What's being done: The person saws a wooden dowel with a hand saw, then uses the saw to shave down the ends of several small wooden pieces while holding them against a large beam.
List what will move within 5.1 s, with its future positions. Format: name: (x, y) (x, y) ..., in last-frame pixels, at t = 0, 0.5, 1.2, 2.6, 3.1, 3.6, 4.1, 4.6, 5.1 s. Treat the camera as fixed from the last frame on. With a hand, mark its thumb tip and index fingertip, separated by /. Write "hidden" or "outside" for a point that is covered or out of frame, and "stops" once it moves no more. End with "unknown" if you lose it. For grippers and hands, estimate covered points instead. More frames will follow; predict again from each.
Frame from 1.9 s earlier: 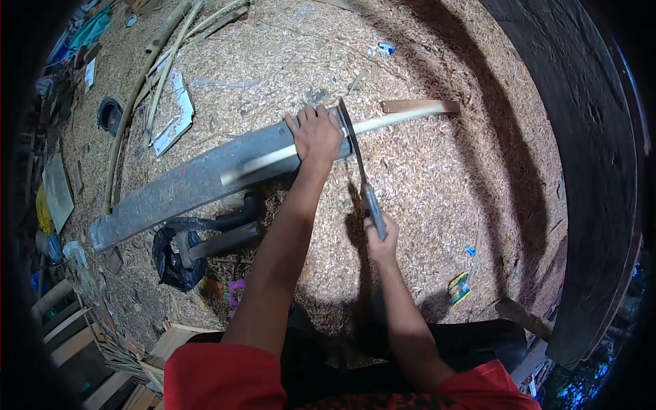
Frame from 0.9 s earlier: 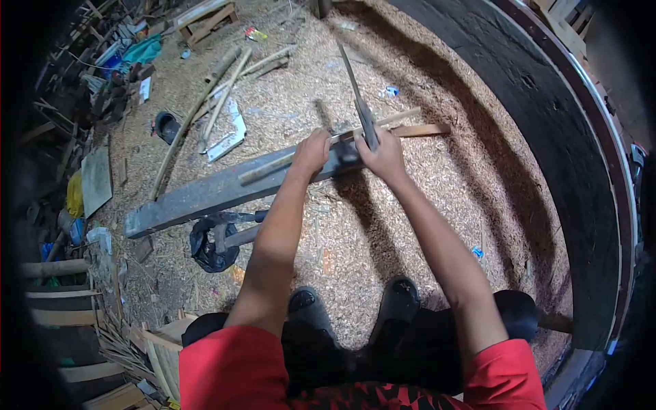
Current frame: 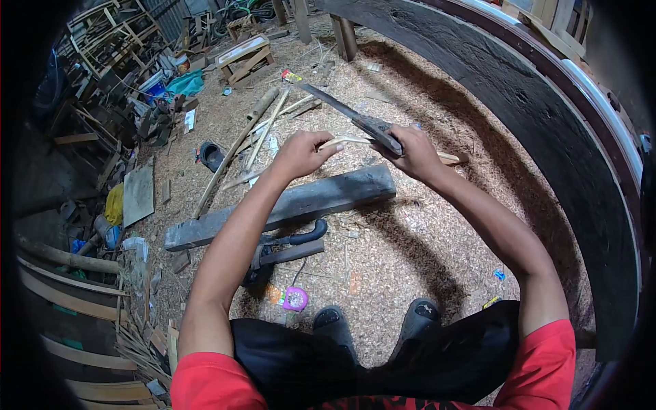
hand saw: (357, 119) (363, 146) (372, 97) (324, 152) (331, 142) (350, 153) (347, 142) stops
pale wooden stick: (405, 150) (378, 165) (406, 142) (331, 209) (337, 201) (354, 211) (351, 208) (353, 210) (351, 214)
pale wooden stick with grey end: (279, 162) (281, 162) (315, 127) (286, 224) (311, 204) (330, 220) (333, 214) (335, 219) (335, 225)
left hand: (342, 148)/(327, 149) (348, 174)/(319, 170) (339, 132)/(329, 140) (311, 175)/(307, 190) (325, 151)/(324, 161) (338, 164)/(344, 175) (336, 151)/(357, 164) stops
right hand: (376, 149)/(389, 141) (385, 166)/(391, 157) (388, 127)/(396, 124) (328, 174)/(336, 171) (335, 163)/(341, 158) (352, 172)/(354, 163) (349, 166)/(355, 163) stops

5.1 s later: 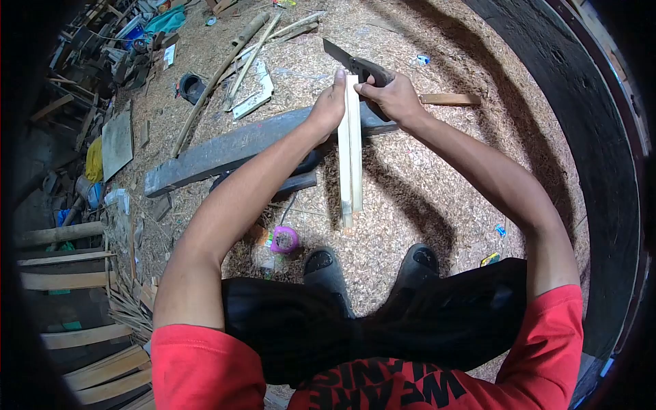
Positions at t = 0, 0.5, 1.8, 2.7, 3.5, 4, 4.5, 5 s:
hand saw: (355, 64) (365, 87) (378, 93) (403, 63) (402, 128) (399, 130) (397, 129) (397, 124)
pale wooden stick: (355, 143) (364, 152) (338, 96) (362, 126) (381, 144) (374, 145) stops
pale wooden stick with grey end: (344, 156) (330, 173) (340, 184) stops
left hand: (342, 70)/(365, 86) (350, 119)/(349, 133) (290, 62)/(291, 69) (376, 96)/(378, 97) (383, 117)/(380, 101) (385, 120)/(382, 102) stops
right hand: (357, 87)/(363, 86) (364, 109)/(372, 107) (379, 133)/(385, 117) (411, 78)/(410, 83) (408, 158)/(404, 169) (407, 161)/(405, 172) (407, 157)/(406, 171) (409, 152)/(409, 166)

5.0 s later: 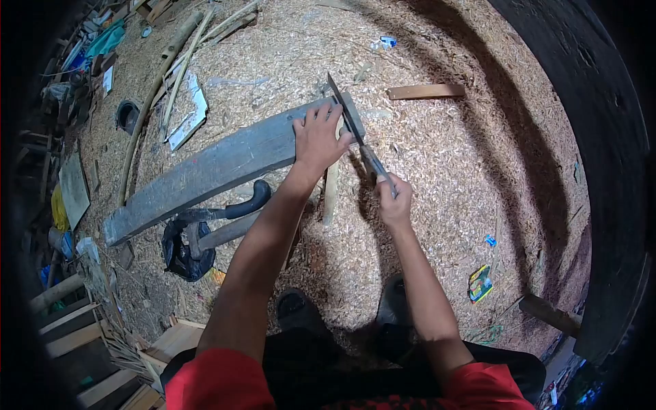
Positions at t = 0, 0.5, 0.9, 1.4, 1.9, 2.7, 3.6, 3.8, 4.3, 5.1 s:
hand saw: (360, 140) (358, 147) (366, 144) (360, 145) (348, 149) (346, 150) (357, 134) (348, 146) (352, 144) (354, 151)
pale wooden stick: (332, 174) (333, 172) (335, 168) (316, 154) (319, 151) (319, 164) (321, 164) (320, 164) (321, 160) (331, 126)
left hand: (345, 137)/(337, 108) (345, 135)/(337, 106) (343, 133)/(338, 109) (334, 129)/(334, 110) (334, 129)/(331, 107) (333, 125)/(331, 108) (331, 123)/(330, 108) (332, 121)/(331, 105) (334, 123)/(332, 106) (337, 125)/(336, 109)
right hand: (378, 177)/(380, 194) (373, 185)/(374, 201) (380, 182)/(376, 198) (371, 184)/(367, 199) (357, 187)/(359, 203) (357, 186)/(358, 201) (371, 179)/(366, 193) (362, 185)/(360, 200) (368, 182)/(368, 198) (364, 192)/(364, 207)

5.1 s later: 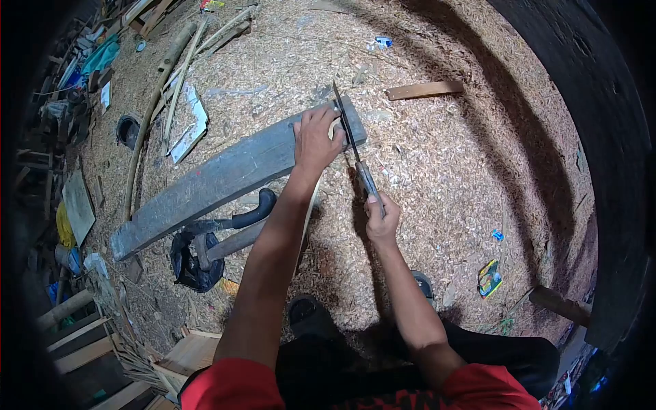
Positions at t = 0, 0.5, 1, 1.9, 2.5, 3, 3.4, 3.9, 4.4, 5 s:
hand saw: (357, 155) (354, 156) (355, 151) (353, 148) (354, 145) (348, 137) (395, 140) (368, 142) stops
pale wooden stick: (332, 131) (333, 128) (333, 130) (331, 129) (332, 125) (332, 125) (333, 122) (346, 107) (340, 103) (339, 104)
left hand: (338, 130)/(337, 114) (339, 129)/(335, 116) (339, 128)/(336, 113) (335, 126)/(334, 114) (334, 127)/(334, 115) (335, 126)/(334, 114) (336, 128)/(336, 117) (341, 105)/(329, 92) (343, 106)/(332, 101) (343, 106)/(332, 99)
right hand: (370, 195)/(370, 210) (367, 195)/(369, 211) (370, 190)/(370, 206) (368, 188)/(368, 202) (369, 183)/(369, 200) (363, 175)/(363, 190) (404, 184)/(388, 198) (378, 182)/(375, 198) stops

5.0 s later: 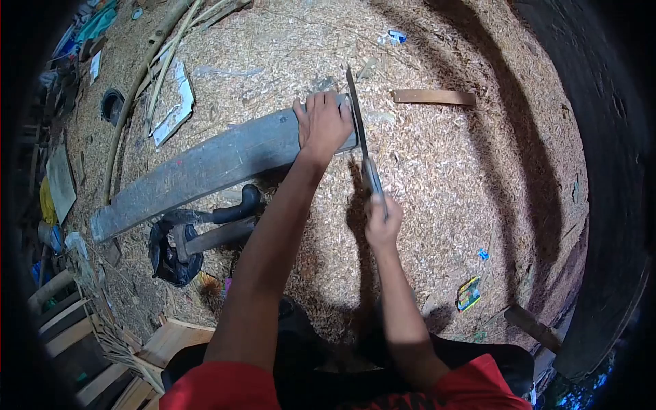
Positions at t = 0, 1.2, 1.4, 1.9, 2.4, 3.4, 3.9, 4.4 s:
hand saw: (364, 151) (370, 168) (362, 178) (381, 175) (363, 174) (360, 175) (361, 160) (364, 173)
pale wooden stick: (340, 101) hidden hidden (351, 125) (353, 127) hidden hidden hidden
left hand: (344, 105)/(333, 94) (350, 107)/(341, 92) (350, 106)/(339, 87) (349, 129)/(357, 108) (343, 140)/(353, 114) stops
right hand: (374, 193)/(370, 207) (378, 212)/(370, 227) (364, 223)/(359, 238) (370, 218)/(368, 231) (356, 217)/(357, 232) (356, 218)/(359, 236) (360, 202)/(359, 213) (360, 213)/(360, 225)

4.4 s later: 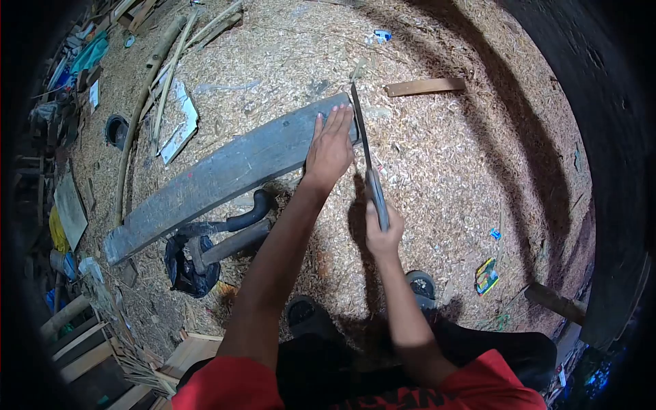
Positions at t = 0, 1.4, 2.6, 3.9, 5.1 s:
hand saw: (368, 164) (363, 138) (368, 162) (366, 139) (367, 157)
right hand: (369, 203)/(370, 215) (369, 178)/(369, 190) (373, 201)/(371, 199) (373, 180)/(373, 188) (373, 199)/(370, 202)

